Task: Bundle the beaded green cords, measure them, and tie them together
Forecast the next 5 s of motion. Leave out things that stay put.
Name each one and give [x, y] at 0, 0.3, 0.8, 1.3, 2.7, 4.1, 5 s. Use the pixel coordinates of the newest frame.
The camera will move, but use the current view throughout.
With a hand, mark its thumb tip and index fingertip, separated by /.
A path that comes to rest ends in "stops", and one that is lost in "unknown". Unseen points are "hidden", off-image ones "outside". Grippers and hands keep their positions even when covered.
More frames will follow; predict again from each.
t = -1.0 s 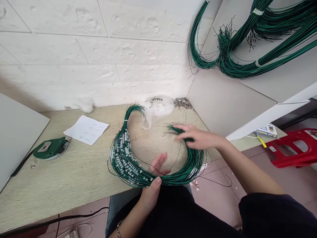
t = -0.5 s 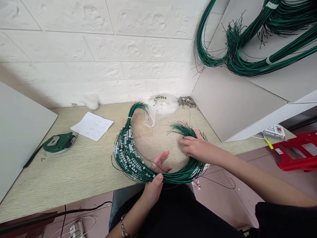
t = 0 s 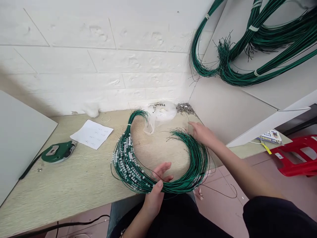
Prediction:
bundle of beaded green cords: [155, 187] [153, 186] [153, 187] [153, 186] [160, 210] [169, 196] [169, 186]
left hand: [160, 180]/[165, 165] [160, 180]/[167, 171] [162, 181]/[168, 185] [163, 179]/[168, 191] [157, 211]/[177, 204] [130, 114]/[137, 113] [108, 120]/[110, 122]
right hand: [193, 129]/[189, 123] [189, 124]/[186, 125] [176, 86]/[180, 94] [143, 109]/[149, 107] unknown

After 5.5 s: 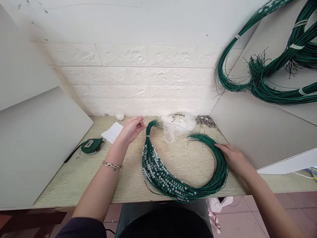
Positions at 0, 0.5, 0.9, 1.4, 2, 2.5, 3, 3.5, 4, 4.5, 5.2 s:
pale rubber band: [143, 122] [164, 133] [169, 142] [170, 160] [170, 145] [167, 137] [166, 141] [167, 141] [168, 140] [166, 140] [163, 139]
left hand: [142, 117]/[143, 119] [164, 132]/[163, 128] [170, 142]/[167, 141] [170, 159]/[173, 158] [171, 144]/[171, 139] [167, 135]/[166, 137] [168, 137]/[168, 139] [168, 137]/[169, 140] [168, 137]/[167, 142] [168, 137]/[165, 141] [164, 140]/[163, 145]
right hand: [225, 153]/[215, 145] [165, 131]/[160, 138] [161, 139]/[157, 144] [161, 149]/[157, 147] [166, 137]/[166, 140] [167, 135]/[167, 137] [168, 135]/[167, 137] [167, 136]/[167, 137] [167, 136]/[166, 138] [167, 136]/[166, 138] [164, 142]/[164, 141]

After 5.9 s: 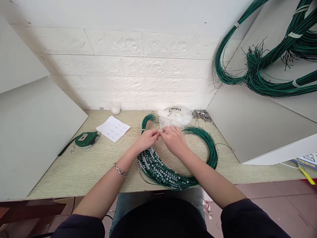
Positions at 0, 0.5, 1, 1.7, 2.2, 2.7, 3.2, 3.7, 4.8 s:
left hand: [160, 134]/[158, 140] [158, 135]/[158, 141] [159, 132]/[162, 132] [163, 134]/[163, 135] [162, 129]/[160, 132] stops

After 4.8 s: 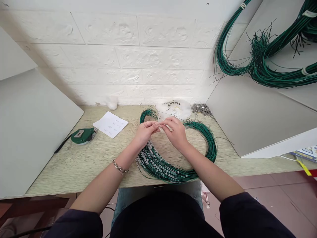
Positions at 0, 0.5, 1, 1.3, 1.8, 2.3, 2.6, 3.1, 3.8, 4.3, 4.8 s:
bundle of beaded green cords: [172, 174] [172, 174] [172, 174] [172, 174] [172, 174] [172, 174] [172, 174] [172, 174] [172, 174] [174, 168] [174, 168]
pale rubber band: [159, 124] [158, 125] [164, 122] [167, 122] [162, 127] [161, 128] [163, 129] [168, 128] [196, 121] [210, 123] [226, 141]
left hand: [160, 124]/[160, 126] [160, 123]/[159, 129] [158, 123]/[157, 129] [159, 126]/[158, 131] [162, 129]/[161, 131] [162, 129]/[159, 132] [163, 131]/[161, 134] [166, 135]/[163, 140] [196, 125]/[194, 123] [207, 127]/[207, 123] [228, 136]/[234, 138]
right hand: [161, 125]/[159, 125] [163, 127]/[159, 127] [173, 115]/[173, 118] [180, 111]/[180, 115] [163, 122]/[164, 125] [159, 127]/[164, 131] [161, 124]/[164, 133] [171, 114]/[175, 122] [196, 125]/[194, 124] [210, 126]/[208, 128] [221, 142]/[220, 149]

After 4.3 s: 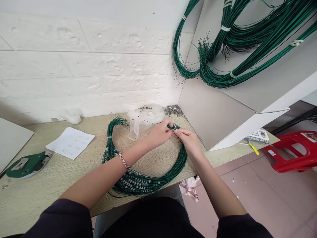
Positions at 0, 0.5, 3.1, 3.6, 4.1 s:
pale rubber band: [175, 128] [189, 144] [212, 166] [181, 203] [187, 185]
left hand: [173, 132]/[173, 128] [189, 139]/[196, 140] unknown
right hand: [175, 132]/[174, 133] [185, 146]/[186, 152] [207, 158]/[194, 165] [175, 210]/[168, 202] [180, 178]/[171, 170]

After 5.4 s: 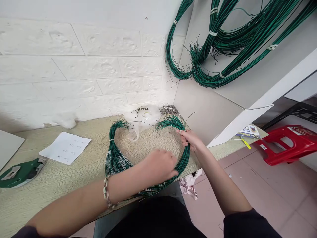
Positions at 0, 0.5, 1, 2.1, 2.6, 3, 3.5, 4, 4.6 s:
bundle of beaded green cords: [146, 186] [151, 191] [151, 192] [153, 204] [150, 204] [147, 200] [140, 187] [141, 180] [141, 182]
left hand: [178, 173]/[172, 164] [183, 127]/[185, 131] [180, 132]/[184, 132] [163, 125]/[154, 130] [155, 131]/[156, 132] [157, 131]/[158, 135] [158, 133]/[156, 135] [182, 127]/[182, 129] [180, 127]/[181, 129]
right hand: [176, 131]/[182, 134] [177, 134]/[178, 135] [180, 136]/[180, 136] [181, 131]/[186, 134] [185, 127]/[189, 133] [187, 123]/[187, 129] [179, 118]/[181, 124] [178, 119]/[177, 125] [179, 116]/[177, 127]

